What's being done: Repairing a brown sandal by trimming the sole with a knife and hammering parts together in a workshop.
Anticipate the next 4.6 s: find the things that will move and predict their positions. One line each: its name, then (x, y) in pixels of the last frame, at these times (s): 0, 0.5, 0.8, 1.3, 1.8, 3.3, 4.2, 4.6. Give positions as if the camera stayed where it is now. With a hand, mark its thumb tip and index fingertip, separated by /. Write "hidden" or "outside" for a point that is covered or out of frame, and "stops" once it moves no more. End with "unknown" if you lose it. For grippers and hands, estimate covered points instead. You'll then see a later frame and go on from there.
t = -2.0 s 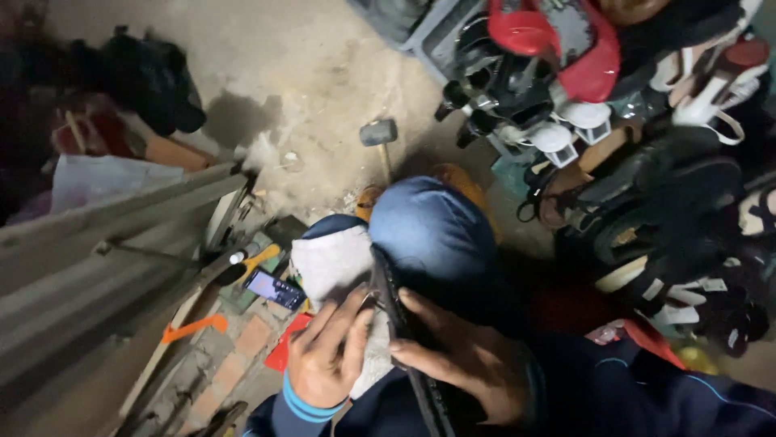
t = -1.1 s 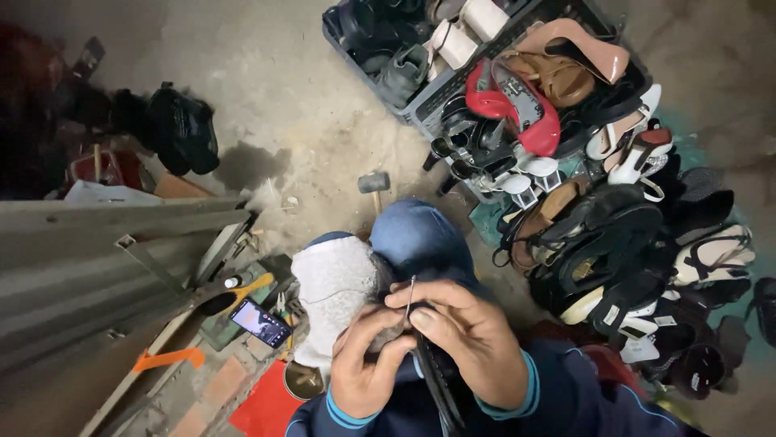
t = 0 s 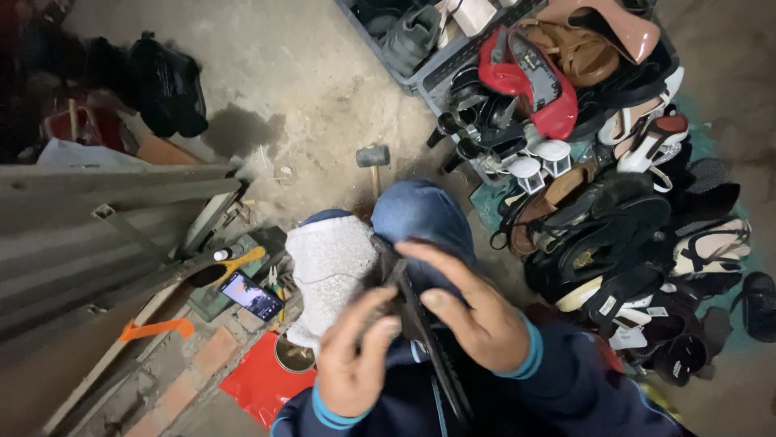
brown Nike sandal: (421, 325) (408, 332) (412, 332) (440, 310) (444, 300) (425, 307) (421, 299) (420, 301)
stitching awl: (382, 303) (346, 298) (374, 310) (380, 292) (373, 286) (381, 273) (374, 276) (373, 277)
left hand: (388, 325)/(388, 294) (350, 331)/(340, 296) (374, 333)/(378, 297) (385, 312)/(386, 278) (376, 297)/(382, 266) (371, 295)/(385, 261) (376, 282)/(389, 255) (377, 281)/(390, 257)
right hand: (430, 291)/(410, 259) (424, 387)/(416, 339) (414, 373)/(419, 337) (439, 354)/(471, 300) (443, 349)/(476, 285) (429, 333)/(428, 284) (429, 310)/(406, 285) (424, 310)/(405, 288)

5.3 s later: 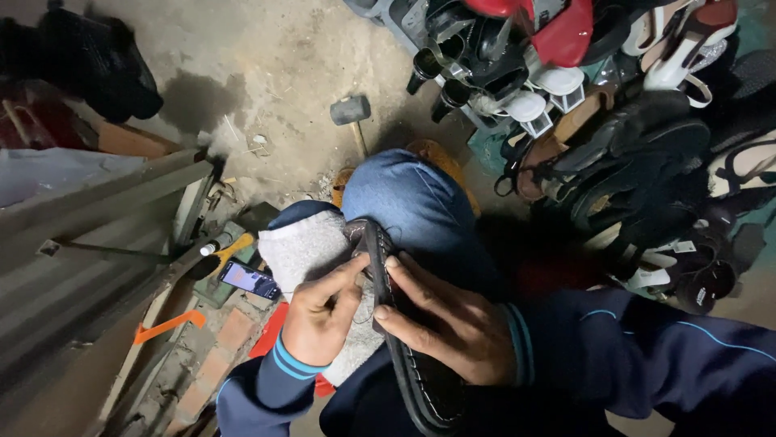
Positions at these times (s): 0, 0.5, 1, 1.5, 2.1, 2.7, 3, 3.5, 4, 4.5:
brown Nike sandal: (398, 325) (398, 326) (397, 325) (397, 328) (378, 350) (387, 357) (384, 361) (385, 354) (385, 343) (387, 335)
stitching awl: (348, 283) (350, 289) (351, 291) (346, 289) (331, 314) (345, 311) (346, 311) (351, 302) (349, 292) (344, 291)
thin dark thread: (288, 306) (288, 306) (288, 306) (288, 306) (288, 306) (403, 291) (431, 278) (381, 288) (367, 278) hidden
left hand: (356, 286)/(369, 259) (357, 283)/(366, 254) (359, 284)/(368, 254) (362, 279)/(372, 253) (344, 317)/(335, 303) (352, 314)/(346, 304) (349, 313)/(345, 290) (355, 303)/(351, 281) (356, 289)/(349, 267) (373, 300)/(353, 258)
right hand: (404, 333)/(378, 313) (409, 332)/(381, 311) (406, 325)/(380, 309) (404, 322)/(376, 310) (420, 271)/(401, 244) (434, 290)/(427, 296) (456, 273)/(440, 264) (399, 290)/(377, 284) (392, 285)/(358, 256) (411, 273)/(348, 262)

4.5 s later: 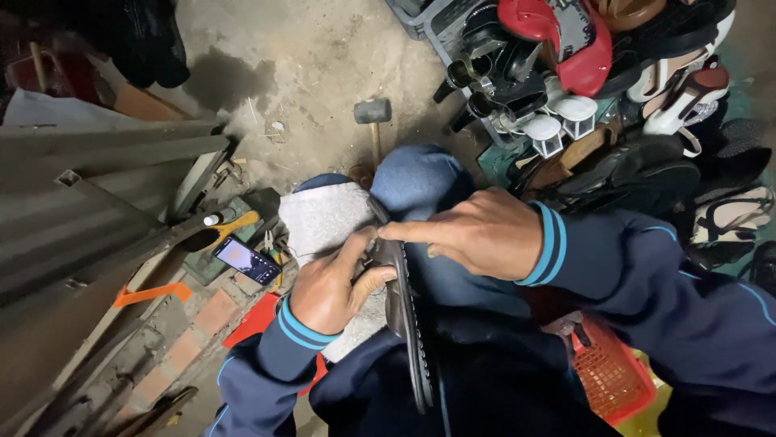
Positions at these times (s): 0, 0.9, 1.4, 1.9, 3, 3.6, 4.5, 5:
brown Nike sandal: (405, 303) (403, 310) (407, 312) (402, 313) (400, 312) (404, 309) (386, 311) (396, 325)
stitching awl: (366, 259) (359, 270) (360, 278) (351, 284) (348, 297) (360, 287) (307, 309) (319, 302)
thin dark thread: hidden hidden hidden hidden (344, 257) (344, 252) (333, 269) (333, 264)
left hand: (393, 271)/(378, 229) (387, 276)/(363, 228) (393, 278)/(355, 262) (381, 283)/(351, 273) (344, 294)/(350, 324) (351, 298)/(353, 324) (325, 317)/(309, 322) (323, 317)/(330, 310)
right hand: (439, 244)/(383, 223) (412, 295)/(367, 237) (419, 293)/(371, 241) (412, 298)/(379, 242) (410, 303)/(380, 240) (412, 300)/(380, 236) (407, 299)/(364, 233) (354, 286)/(343, 264)

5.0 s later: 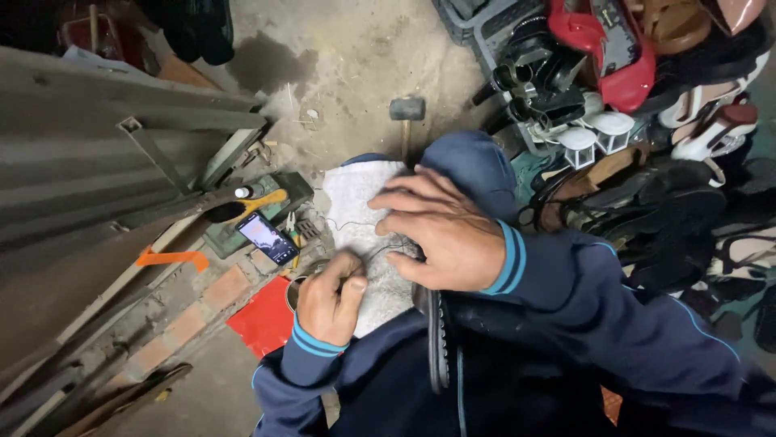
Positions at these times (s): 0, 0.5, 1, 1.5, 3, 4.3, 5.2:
brown Nike sandal: (430, 297) (433, 302) (432, 298) (441, 282) (487, 270) (507, 269) (470, 279)
stitching awl: (354, 269) (366, 274) (372, 268) (382, 291) (439, 241) (446, 248) (430, 272)
thin dark thread: (370, 237) (346, 254) (343, 244) (360, 229) (331, 253) stops
left hand: (361, 282)/(359, 282) (370, 274)/(373, 299) (392, 265)/(400, 269) (403, 283)/(394, 304) (443, 247)/(445, 220) (436, 238)/(452, 213) (431, 280)/(440, 249)
right hand: (393, 255)/(384, 234) (399, 237)/(400, 235) (423, 259)/(392, 218) (440, 259)/(439, 200) (480, 323)/(515, 298) (495, 321)/(554, 272) (491, 344)/(513, 296)

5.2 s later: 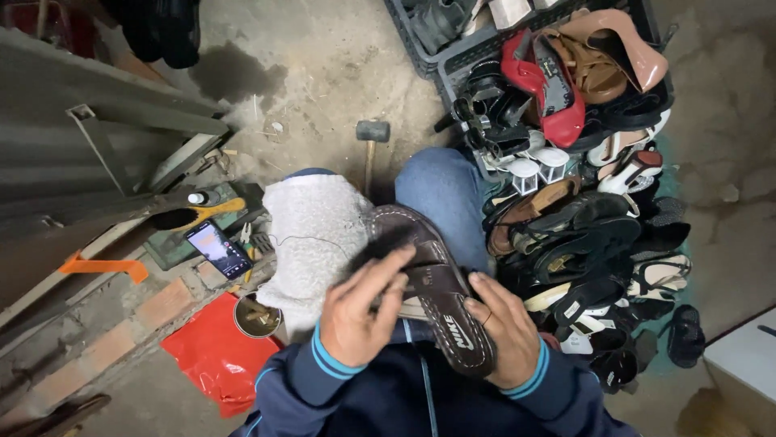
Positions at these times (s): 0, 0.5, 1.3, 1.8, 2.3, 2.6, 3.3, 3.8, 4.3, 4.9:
brown Nike sandal: (432, 285) (431, 280) (432, 281) (426, 287) (420, 296) (401, 299) (396, 299) (422, 303) (442, 287) (417, 289)
stitching awl: (398, 272) (445, 295) (380, 238) (372, 237) (366, 258) (362, 272) (354, 302) (350, 289) (344, 276) (378, 312)
thin dark thread: (313, 239) (334, 239) (324, 233) hidden hidden hidden (311, 237) (310, 241) (345, 245) (386, 294)
left hand: (398, 281)/(408, 250) (448, 299)/(451, 266) (404, 227)/(377, 174) (388, 242)/(394, 216) (398, 279)/(416, 256) (396, 302)/(407, 285) (353, 304)/(381, 276) (370, 317)/(396, 317) (363, 277)/(375, 268) (411, 308)/(411, 319)
right hand: (449, 349)/(471, 301) (486, 299)/(477, 284) (485, 281)/(473, 278) (468, 279)/(453, 249) (468, 287)/(446, 254) (450, 314)/(429, 280) (426, 296)/(412, 276) (410, 323)/(399, 286) (448, 299)/(441, 288) (438, 371)/(433, 320)

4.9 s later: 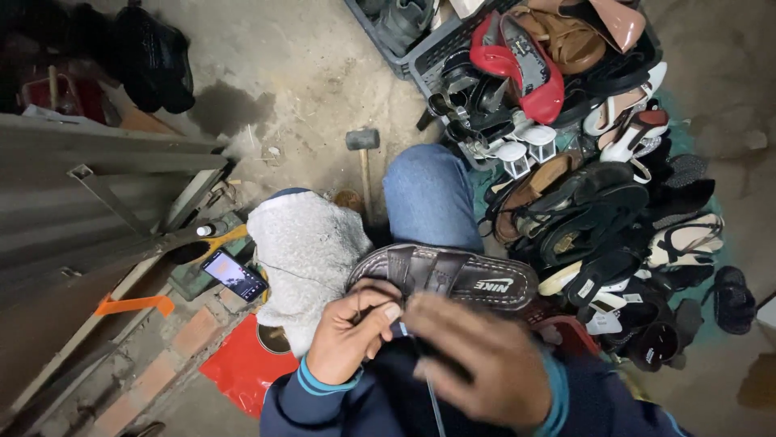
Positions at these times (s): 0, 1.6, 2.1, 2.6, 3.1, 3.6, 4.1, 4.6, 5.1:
brown Nike sandal: (443, 277) (443, 277) (443, 277) (420, 295) (420, 305) (457, 275) stops
stitching awl: (361, 316) hidden hidden (374, 293) (372, 282) (352, 260) (335, 246) (399, 228) (406, 220)
thin dark thread: (360, 297) (301, 282) (315, 274) (315, 274) (315, 274) hidden hidden hidden hidden
left hand: (393, 308)/(394, 319) (86, 423)/outside (295, 288)/(285, 266) (369, 285)/(378, 260) (379, 274)/(387, 251) (367, 254)/(362, 227) (347, 267)/(342, 238) (399, 256)/(404, 222) (409, 247)/(412, 212)
right hand: (419, 367)/(406, 317) (438, 222)/(448, 231) (408, 245)/(407, 211) (443, 228)/(444, 258) (429, 310)/(430, 275) (476, 263)/(483, 217) (447, 306)/(498, 231) (458, 299)/(500, 243) (465, 295)/(514, 231)

